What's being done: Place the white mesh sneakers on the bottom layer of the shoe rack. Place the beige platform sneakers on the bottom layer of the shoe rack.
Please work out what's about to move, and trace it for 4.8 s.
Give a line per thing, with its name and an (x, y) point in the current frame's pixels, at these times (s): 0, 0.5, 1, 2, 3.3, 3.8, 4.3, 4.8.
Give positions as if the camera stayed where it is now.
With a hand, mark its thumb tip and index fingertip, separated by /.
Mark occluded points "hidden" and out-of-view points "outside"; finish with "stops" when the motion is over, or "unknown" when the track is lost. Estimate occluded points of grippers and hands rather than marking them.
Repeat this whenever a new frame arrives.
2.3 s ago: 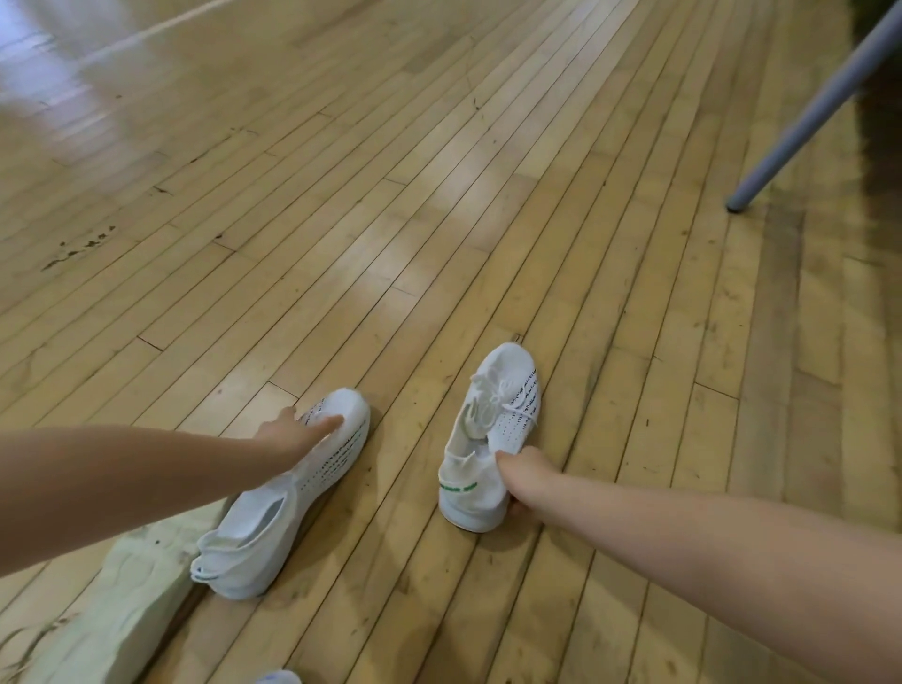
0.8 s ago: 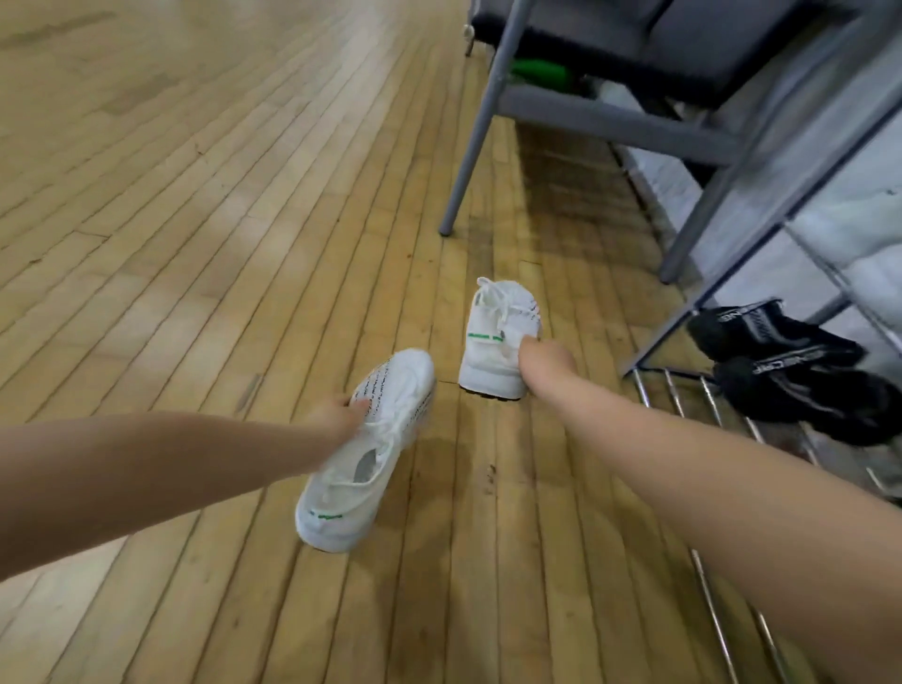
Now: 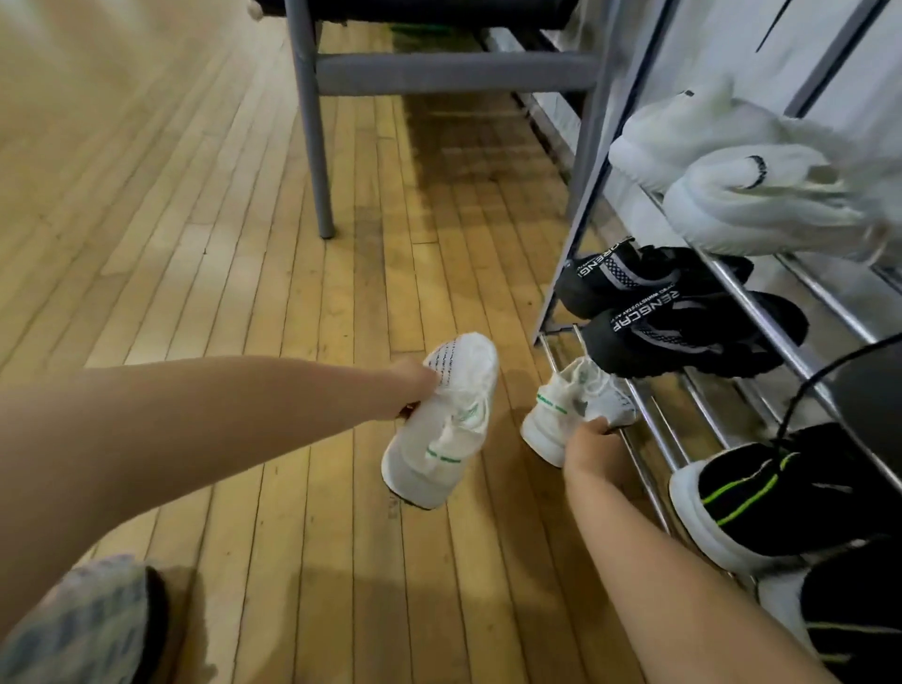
white mesh sneaker: (443, 420) (493, 388) (539, 358) (548, 333) hidden hidden hidden hidden
white mesh sneaker: (575, 409) (625, 429) (615, 425) (597, 395) hidden hidden hidden hidden
right hand: (610, 421)/(603, 438) (651, 454)/(649, 469) (641, 447)/(637, 459) (595, 412)/(607, 423) (73, 413)/(57, 439) outside outside outside

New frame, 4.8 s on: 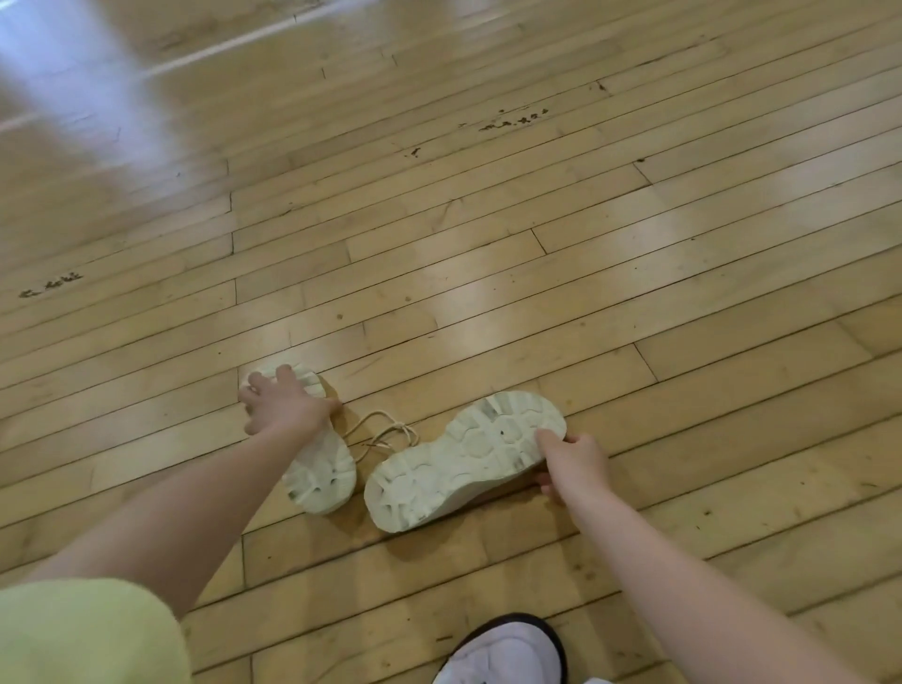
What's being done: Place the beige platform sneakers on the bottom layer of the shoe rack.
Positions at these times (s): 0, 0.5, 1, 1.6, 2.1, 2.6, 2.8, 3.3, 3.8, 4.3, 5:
beige platform sneaker: (303, 440) (452, 392) (677, 476) (631, 461) (638, 464) (643, 458) (647, 449) outside outside hidden hidden
beige platform sneaker: (465, 461) (537, 448) outside (805, 539) (806, 546) (779, 532) (782, 530) outside outside hidden hidden
left hand: (341, 395)/(284, 373) (487, 343)/(472, 310) (719, 431)/(717, 419) (657, 414)/(640, 388) (651, 441)/(619, 434) (647, 431)/(634, 446) (641, 419)/(624, 435) outside outside unknown
right hand: (540, 432)/(551, 441) (611, 395)/(609, 409) outside outside/(901, 513) (834, 527)/(841, 538) (816, 508)/(789, 522) (829, 514)/(800, 541) outside outside unknown

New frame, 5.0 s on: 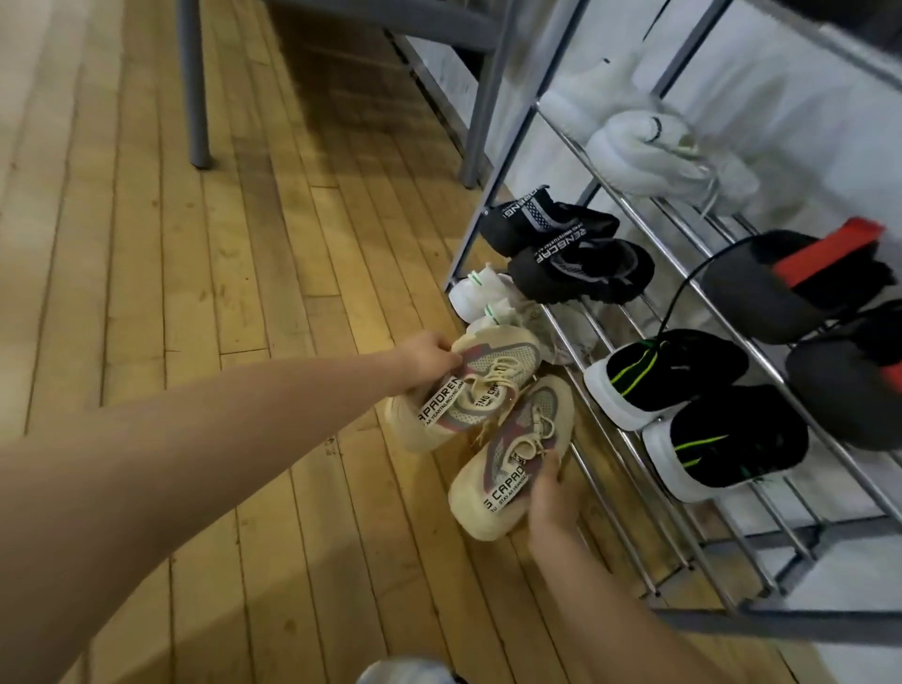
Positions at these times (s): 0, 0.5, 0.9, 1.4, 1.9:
beige platform sneaker: (467, 388) (551, 434) (552, 430) (557, 430) (563, 420)
beige platform sneaker: (513, 457) (588, 504) (581, 502) (585, 499) (586, 481)
left hand: (462, 354)/(456, 361) (571, 395)/(556, 391) (550, 404)/(549, 398) (526, 409)/(520, 430) (534, 404)/(527, 413)
right hand: (552, 451)/(536, 471) (638, 505)/(615, 519) (613, 499)/(599, 513) (609, 504)/(605, 510) (613, 483)/(606, 492)

